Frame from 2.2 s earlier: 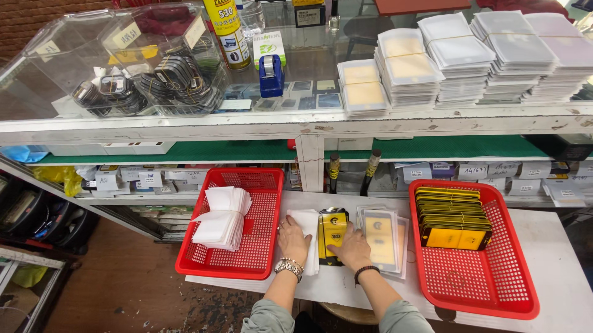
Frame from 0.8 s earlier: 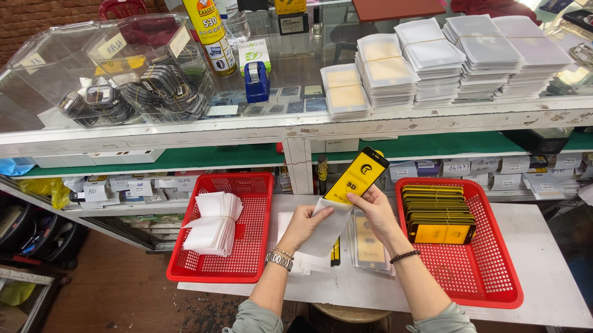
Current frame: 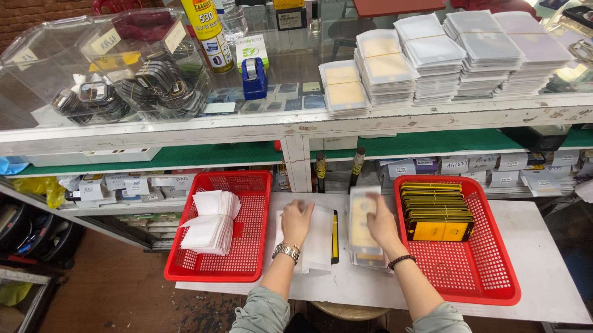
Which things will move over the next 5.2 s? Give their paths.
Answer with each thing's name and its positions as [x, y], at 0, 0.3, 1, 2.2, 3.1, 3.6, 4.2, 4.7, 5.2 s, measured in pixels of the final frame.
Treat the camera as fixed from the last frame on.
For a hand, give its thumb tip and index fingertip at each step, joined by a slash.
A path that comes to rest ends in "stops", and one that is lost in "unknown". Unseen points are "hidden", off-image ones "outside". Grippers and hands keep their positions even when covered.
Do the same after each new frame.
yellow and black screen protector: [364, 218] [372, 232] [374, 236] [374, 236] hidden hidden hidden hidden hidden
yellow and black screen protector: [335, 237] [335, 237] [325, 234] [355, 183] [374, 230] [374, 239] stops
yellow and black screen protector: hidden hidden hidden [322, 243] [322, 243] [323, 230] [332, 209] [352, 174] [353, 195]
translucent white sleeve: [364, 218] [372, 232] [374, 236] [374, 236] hidden hidden hidden hidden hidden
translucent white sleeve: [316, 237] [314, 235] [295, 238] [335, 227] [374, 230] [374, 238] stops
translucent white sleeve: hidden hidden hidden hidden [293, 239] [298, 237] [301, 224] [329, 223] [333, 235]
left hand: [316, 200]/[304, 201] [313, 233]/[298, 209] [289, 221]/[285, 215] [332, 211]/[338, 213] [305, 236]/[278, 212] [298, 213]/[285, 203] [305, 211]/[304, 211] [329, 217]/[329, 216] [331, 211]/[335, 212]
right hand: [367, 213]/[368, 193] [366, 229]/[365, 211] [326, 241]/[342, 211] [356, 190]/[355, 178] [350, 224]/[353, 200] [333, 236]/[343, 209] [340, 205]/[346, 201] [355, 183]/[359, 169] [354, 195]/[355, 176]

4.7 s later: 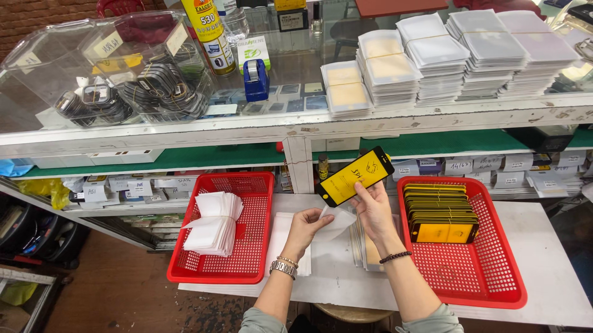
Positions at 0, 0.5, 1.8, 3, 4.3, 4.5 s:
yellow and black screen protector: [355, 177] [356, 198] [373, 229] hidden hidden hidden
translucent white sleeve: [332, 225] [336, 237] [356, 237] hidden hidden hidden
stack of sleeved screen protectors: [375, 243] [375, 243] [359, 233] [342, 212] [316, 223] [337, 237]
left hand: [332, 218]/[332, 218] [333, 212]/[338, 213] [363, 226]/[351, 214] [348, 212]/[342, 207] [318, 218]/[320, 213] [348, 232]/[344, 206]
right hand: [358, 185]/[362, 170] [357, 196]/[358, 177] [360, 227]/[395, 205] [388, 255]/[390, 238] [384, 171]/[358, 186] [337, 195]/[331, 193]

